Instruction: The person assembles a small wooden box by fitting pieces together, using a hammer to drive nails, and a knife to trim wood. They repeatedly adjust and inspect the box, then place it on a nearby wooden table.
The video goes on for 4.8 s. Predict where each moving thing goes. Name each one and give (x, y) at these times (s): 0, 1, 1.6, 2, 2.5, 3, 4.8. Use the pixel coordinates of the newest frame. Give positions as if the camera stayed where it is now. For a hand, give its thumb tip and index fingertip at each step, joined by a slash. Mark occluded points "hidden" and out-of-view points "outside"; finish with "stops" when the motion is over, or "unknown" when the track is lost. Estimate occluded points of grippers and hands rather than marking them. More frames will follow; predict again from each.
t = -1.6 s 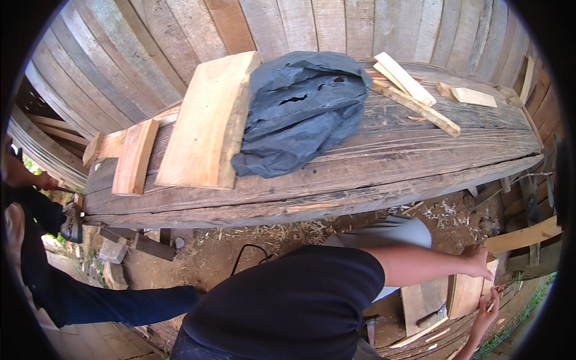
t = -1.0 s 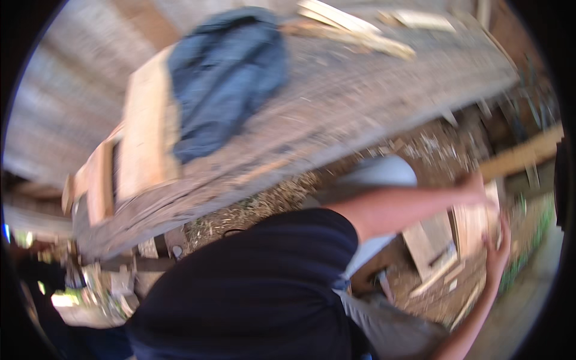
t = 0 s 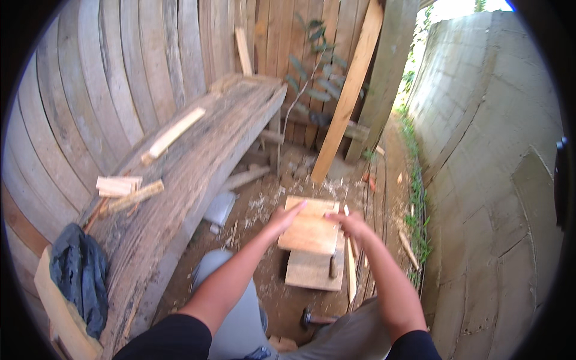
small wooden box: (311, 226) (308, 224) (308, 229) (313, 229) (318, 256) (300, 246) (309, 240)
short narrow wood strip: hidden (337, 208) (332, 207) (328, 211) (333, 228) (311, 223) (303, 225)
left hand: (303, 203)/(297, 217) (309, 211)/(297, 213) (308, 218)/(294, 216) (314, 218)/(300, 215) (324, 254)/(300, 230) (308, 246)/(280, 213) unknown
right hand: (326, 216)/(335, 216) (321, 211)/(328, 216) (322, 219)/(331, 203) (326, 224)/(330, 205) (327, 247)/(317, 224) (313, 246)/(300, 228) (315, 240)/(310, 220)

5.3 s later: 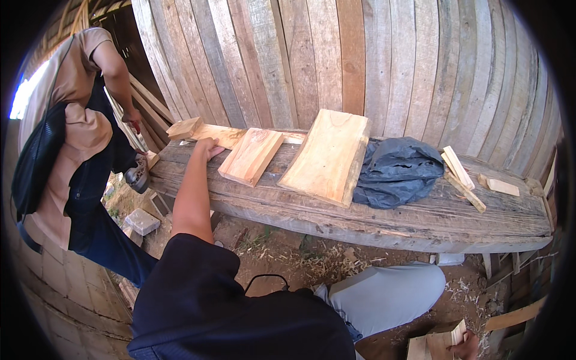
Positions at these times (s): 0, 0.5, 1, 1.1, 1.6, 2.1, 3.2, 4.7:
long thin wooden plank: (219, 136) (211, 136) (221, 134) (223, 140) (222, 145) (204, 141) (199, 134) (212, 116)
thick reddish wooden block: (251, 156) (245, 148) (209, 182) (209, 181) (211, 189) (208, 198) (213, 203) (253, 216)
short narrow wood strip: (459, 332) (459, 333) (459, 331) (458, 331) (460, 332) (460, 330) (458, 331) (473, 343)
left hand: (217, 138)/(218, 140) (213, 132)/(213, 133) (206, 129)/(205, 130) (206, 132)/(205, 133) (202, 131)/(198, 137) (186, 129)/(184, 130) (190, 120)/(184, 120) (208, 122)/(212, 118)
right hand: (449, 347)/(463, 335) (450, 349)/(463, 337) (450, 349)/(463, 337) (450, 349)/(463, 337) (450, 349)/(464, 337) (451, 348)/(463, 338) (450, 346)/(463, 334) (440, 358)/(458, 344)

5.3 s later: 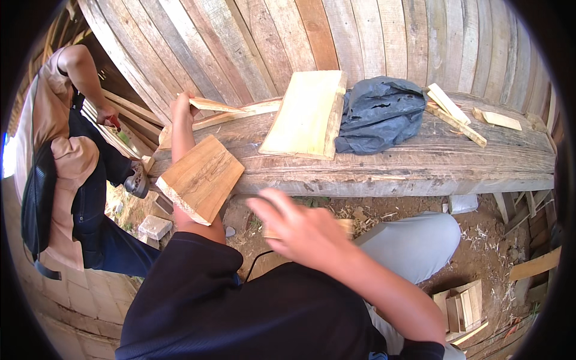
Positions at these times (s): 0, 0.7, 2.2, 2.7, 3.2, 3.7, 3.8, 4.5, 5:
small wooden box: (464, 308) (464, 308) (464, 308) (464, 308) (464, 308) (464, 310) (464, 309) (451, 303) (461, 302)
long thin wooden plank: (209, 105) (236, 80) (546, 216) (505, 278) (506, 312) hidden hidden hidden outside
thick reddish wooden block: (201, 178) (251, 121) hidden hidden hidden hidden hidden hidden hidden
short narrow wood strip: (315, 229) (344, 164) hidden outside (412, 337) stops
left hand: (188, 94)/(190, 95) (215, 72)/(205, 78) unknown
right hand: (273, 235)/(262, 210) (285, 126)/(277, 106) unknown

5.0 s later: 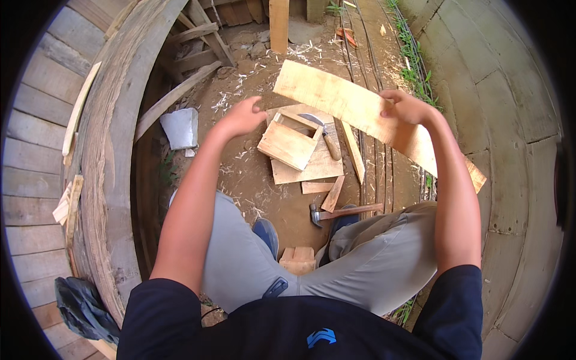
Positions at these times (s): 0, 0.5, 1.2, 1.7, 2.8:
long thin wooden plank: (378, 117) (352, 138) (352, 148) (351, 147) (341, 100)
left hand: (263, 114)/(257, 97) (271, 112)/(271, 111) (276, 116)/(273, 116) (275, 117)/(272, 118) (264, 70)/(270, 72)
right hand: (381, 115)/(378, 96) (361, 141)/(356, 130) (365, 148)/(359, 142) (351, 148)/(359, 140) (349, 106)/(328, 95)

